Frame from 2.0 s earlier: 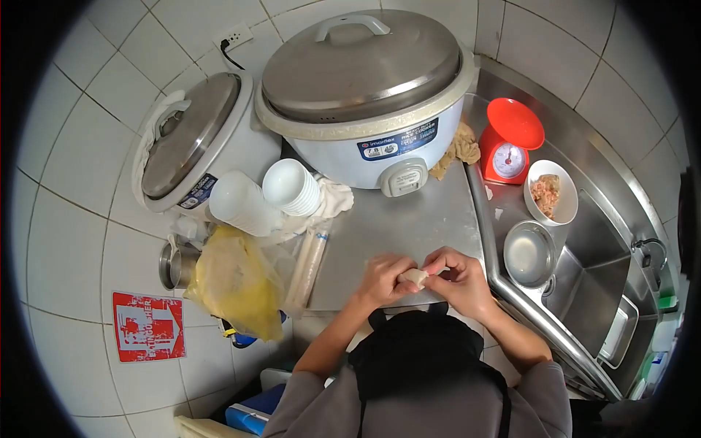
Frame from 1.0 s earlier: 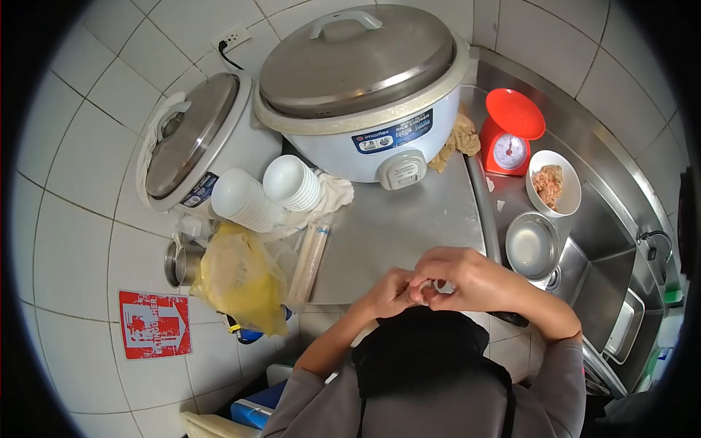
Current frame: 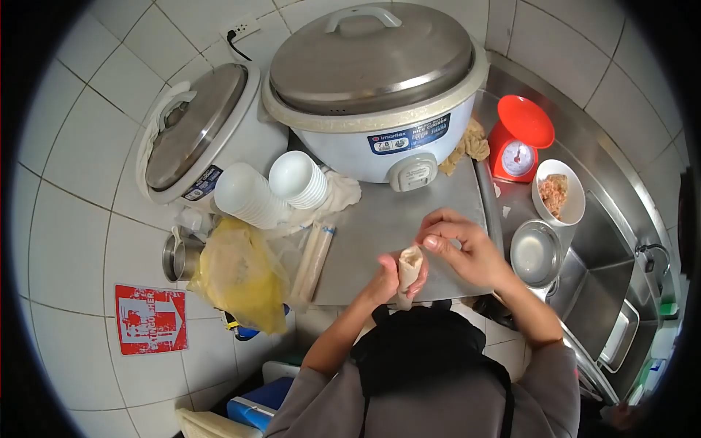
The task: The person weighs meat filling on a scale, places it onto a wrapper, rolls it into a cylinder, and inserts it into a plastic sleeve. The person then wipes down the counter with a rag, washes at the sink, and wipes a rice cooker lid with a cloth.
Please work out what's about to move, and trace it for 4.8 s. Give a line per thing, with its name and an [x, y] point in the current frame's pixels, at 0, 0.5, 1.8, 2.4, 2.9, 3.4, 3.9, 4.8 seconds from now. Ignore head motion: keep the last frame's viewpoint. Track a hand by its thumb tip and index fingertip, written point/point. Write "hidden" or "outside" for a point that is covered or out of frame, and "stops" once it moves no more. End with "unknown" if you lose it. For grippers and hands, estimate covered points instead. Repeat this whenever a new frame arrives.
pale spring roll: [407, 274] [406, 260] [414, 277] [414, 278] [392, 252] [392, 243] [434, 253] [331, 264]
clear plastic sleeve of rolls: [311, 263] [311, 263] [311, 263] [311, 263] [311, 263] [311, 264] [363, 263] [348, 270]
left hand: [380, 254]/[422, 279] [399, 254]/[419, 250] [422, 298]/[415, 271] [390, 299]/[375, 276] [358, 241]/[348, 227] [326, 251]/[305, 233] [356, 262]/[347, 248] [295, 257]/[291, 252]
right hand: [419, 272]/[416, 261] [411, 241]/[417, 218] [421, 294]/[421, 269] [453, 273]/[457, 257] [413, 243]/[410, 224] [399, 249]/[398, 234] [441, 242]/[427, 258] [349, 249]/[332, 246]

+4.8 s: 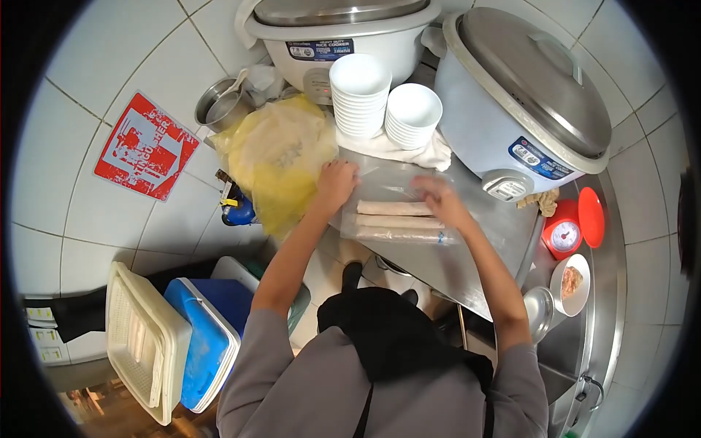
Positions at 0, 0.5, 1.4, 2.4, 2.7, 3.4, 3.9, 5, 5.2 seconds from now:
pale spring roll: [394, 208] [400, 209] [401, 218] [137, 353] hidden hidden hidden hidden hidden
clear plastic sleeve of rolls: [396, 223] [402, 225] [399, 226] [147, 351] [149, 342] hidden hidden hidden hidden
tan rag: [542, 201] [542, 201] [542, 201] [542, 201] [542, 201] [542, 201] [548, 196] [513, 230] [444, 218]
left hand: [357, 178]/[355, 171] [357, 217]/[357, 212] [369, 245]/[381, 221] [135, 367]/[136, 365] [142, 352]/[126, 350] [246, 317]/[245, 299] [366, 318]/[366, 303] [305, 279]/[311, 270] [302, 270]/[308, 262]
right hand: [419, 207]/[408, 193] [437, 201]/[441, 175] [429, 246]/[416, 229] [139, 345]/[142, 341] [139, 330]/[138, 327] [436, 310]/[440, 309] [540, 200]/[542, 196] [504, 231]/[510, 214] [415, 213]/[426, 195]

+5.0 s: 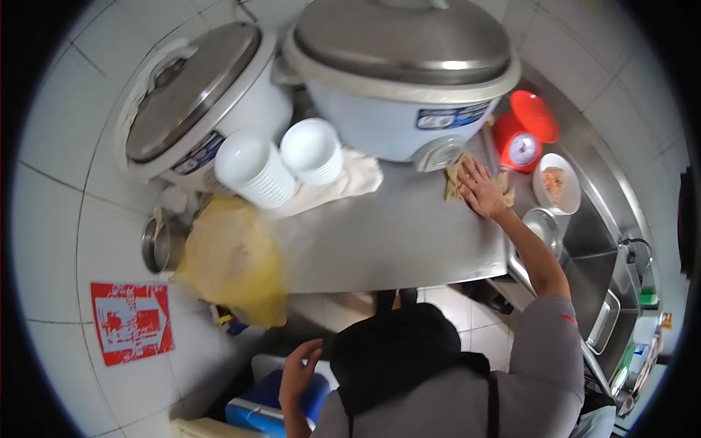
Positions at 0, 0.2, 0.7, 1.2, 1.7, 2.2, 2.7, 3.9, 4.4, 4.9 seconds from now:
tan rag: [471, 182] [396, 221] [510, 213] [586, 317] [626, 302] [643, 275] [636, 270] [627, 280] [637, 277] [642, 281]
left hand: [320, 352]/[319, 341] [312, 348]/[312, 337] [378, 286]/[382, 283] [548, 312]/[550, 311] [608, 283]/[610, 289] [635, 266]/[631, 262] [625, 261]/[623, 260] [626, 277]/[624, 282] [627, 271]/[621, 274] [628, 284]/[626, 279]
right hand: [463, 192]/[458, 172] [372, 237]/[371, 213] [473, 224]/[483, 208] [561, 307]/[563, 308] [629, 275]/[632, 271] [632, 267]/[628, 264] [625, 265]/[622, 264] [610, 288]/[610, 286] [628, 266]/[622, 272] [629, 242]/[627, 244]

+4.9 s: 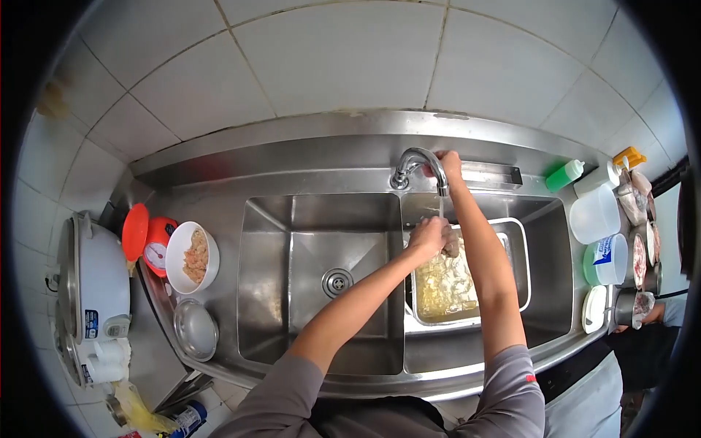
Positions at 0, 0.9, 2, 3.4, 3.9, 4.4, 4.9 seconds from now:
tan rag: [447, 240] hidden [365, 309] outside [155, 400] [139, 382] [133, 306]
left hand: [452, 239]/[446, 231] [460, 301]/[463, 297] [357, 343]/[355, 340] [182, 429]/[183, 421] [184, 428]/[186, 422] outside [158, 412]/[154, 406]
right hand: [427, 159]/[428, 163] [463, 306]/[456, 307] [346, 296]/[340, 292] [185, 435]/[189, 433] [164, 401]/[153, 395] [149, 382]/[142, 378] [132, 312]/[127, 295]

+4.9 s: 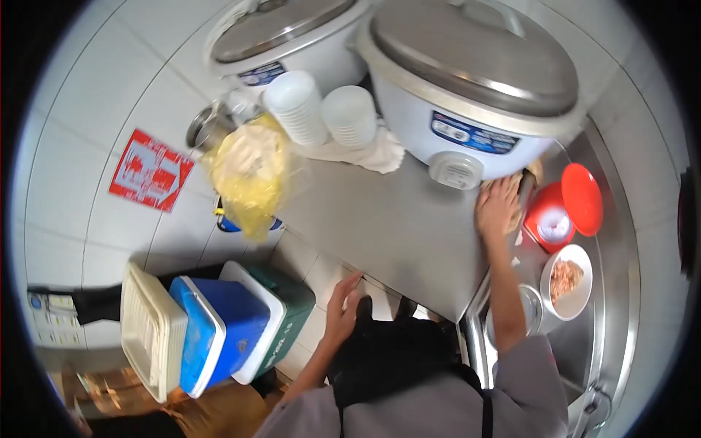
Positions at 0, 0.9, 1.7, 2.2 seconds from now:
tan rag: [504, 204] [485, 200] [333, 141] [333, 141]
white towel with blue stripe: [221, 26] [221, 26] [284, 40] [243, 39]
left hand: [355, 292]/[355, 274] [218, 21]/[217, 13] [225, 26]/[223, 11] [171, 11]/[187, 2]
right hand: [480, 187]/[497, 173] [486, 216]/[492, 212] [223, 9]/[218, 10] [184, 19]/[199, 9]

